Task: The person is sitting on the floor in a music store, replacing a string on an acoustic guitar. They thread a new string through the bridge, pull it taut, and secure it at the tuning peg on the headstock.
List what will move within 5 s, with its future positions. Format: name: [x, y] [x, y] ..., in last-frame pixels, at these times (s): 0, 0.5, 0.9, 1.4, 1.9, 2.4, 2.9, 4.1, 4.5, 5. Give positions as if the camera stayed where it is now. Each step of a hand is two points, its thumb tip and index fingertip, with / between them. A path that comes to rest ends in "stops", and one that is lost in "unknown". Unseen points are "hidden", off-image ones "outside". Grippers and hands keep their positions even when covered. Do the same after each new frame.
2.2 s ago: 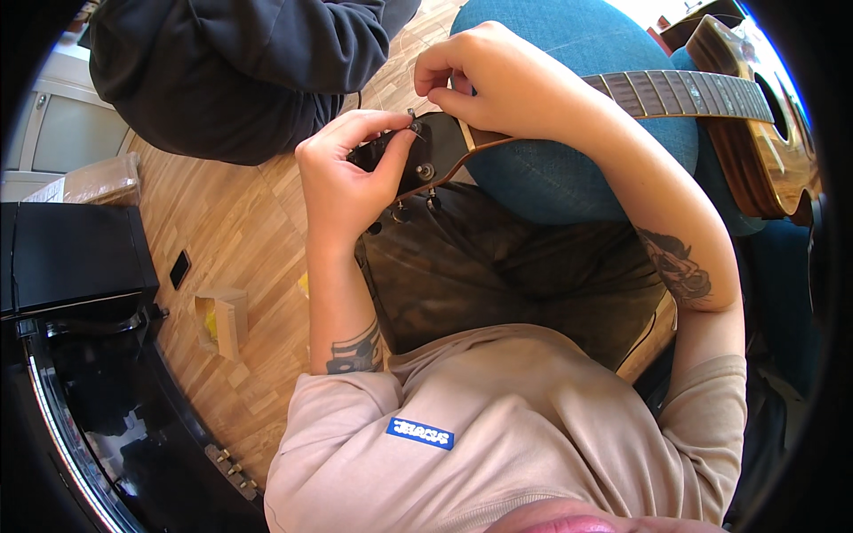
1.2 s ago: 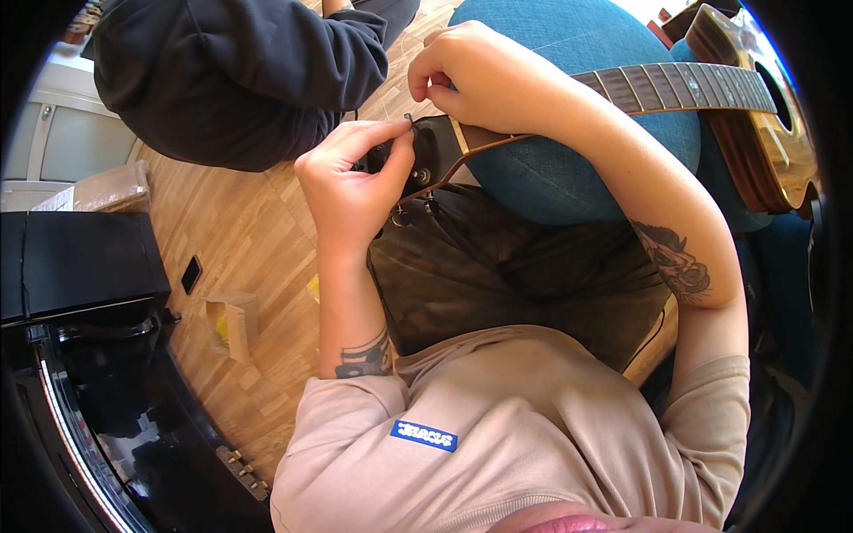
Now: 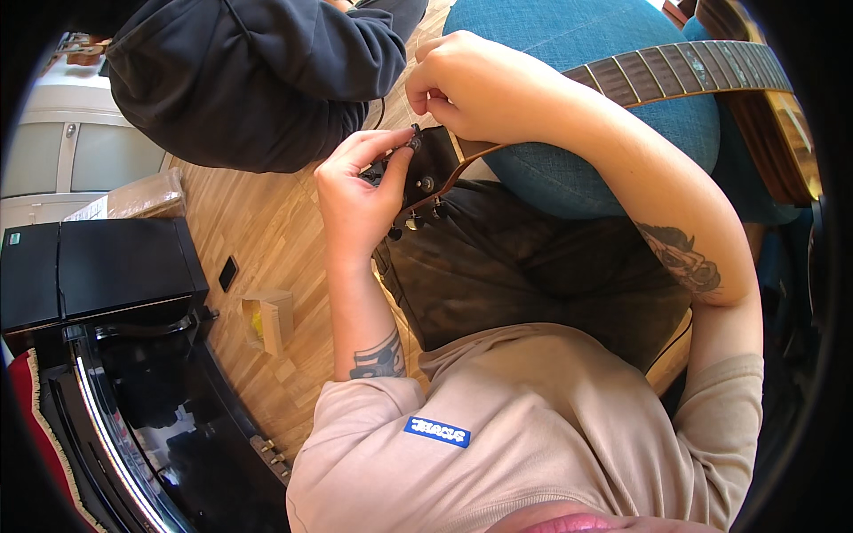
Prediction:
thin steel guitar string: [417, 137] [416, 139] [417, 139] [416, 142] [416, 144] [414, 146] [417, 150] [421, 153] stops
left hand: [403, 150]/[406, 130] [401, 147]/[403, 132] [405, 150]/[403, 134] [406, 148]/[400, 142] [398, 151]/[400, 147] [397, 160]/[398, 154] [407, 160]/[406, 154] [410, 166]/[408, 158] [413, 169]/[416, 159] [413, 160]/[411, 146]
right hand: [440, 106]/[433, 105] [439, 106]/[432, 105] [437, 103]/[438, 107] [436, 105]/[436, 109] [437, 107]/[435, 111] [440, 108]/[438, 112] [447, 142]/[433, 136] [430, 142]/[424, 137] [432, 146]/[426, 140] [435, 153]/[420, 140]

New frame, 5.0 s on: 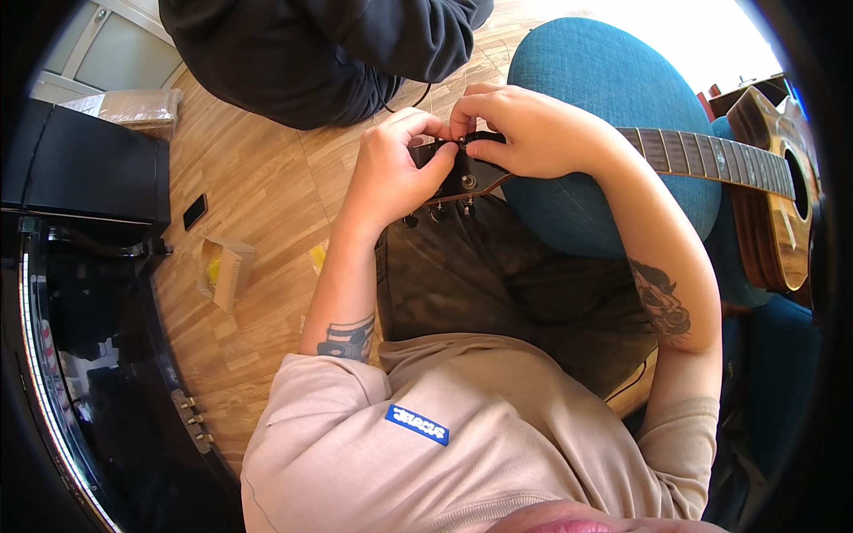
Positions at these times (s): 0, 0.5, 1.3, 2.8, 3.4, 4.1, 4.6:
right hand: [474, 146]/[464, 129] [475, 137]/[467, 130] [474, 138]/[472, 129] [485, 137]/[474, 133] [495, 130]/[477, 135] [488, 128]/[473, 128] [480, 133]/[478, 133]

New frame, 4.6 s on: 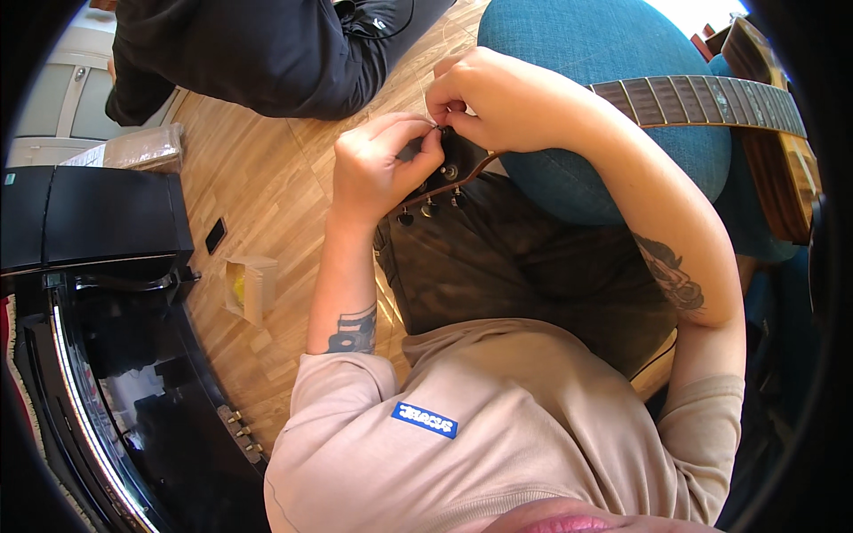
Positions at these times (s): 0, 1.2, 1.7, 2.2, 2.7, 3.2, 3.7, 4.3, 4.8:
thin steel guitar string: [439, 125] [442, 124] [452, 117] [450, 119] [448, 126] [448, 126] [447, 118] [520, 99] [458, 108]
left hand: [430, 130]/[428, 127] [423, 131]/[426, 124] [427, 129]/[439, 116] [431, 129]/[440, 114] [438, 129]/[441, 119] [443, 130]/[439, 129] [438, 126]/[436, 120] [430, 128]/[434, 121] [422, 124]/[422, 113]
right hand: [460, 117]/[458, 117] [475, 115]/[469, 114] [474, 104]/[465, 104] [472, 109]/[460, 108] [463, 122]/[454, 113] [460, 120]/[449, 112] [462, 116]/[453, 110] [544, 104]/[544, 96] [488, 109]/[484, 105]

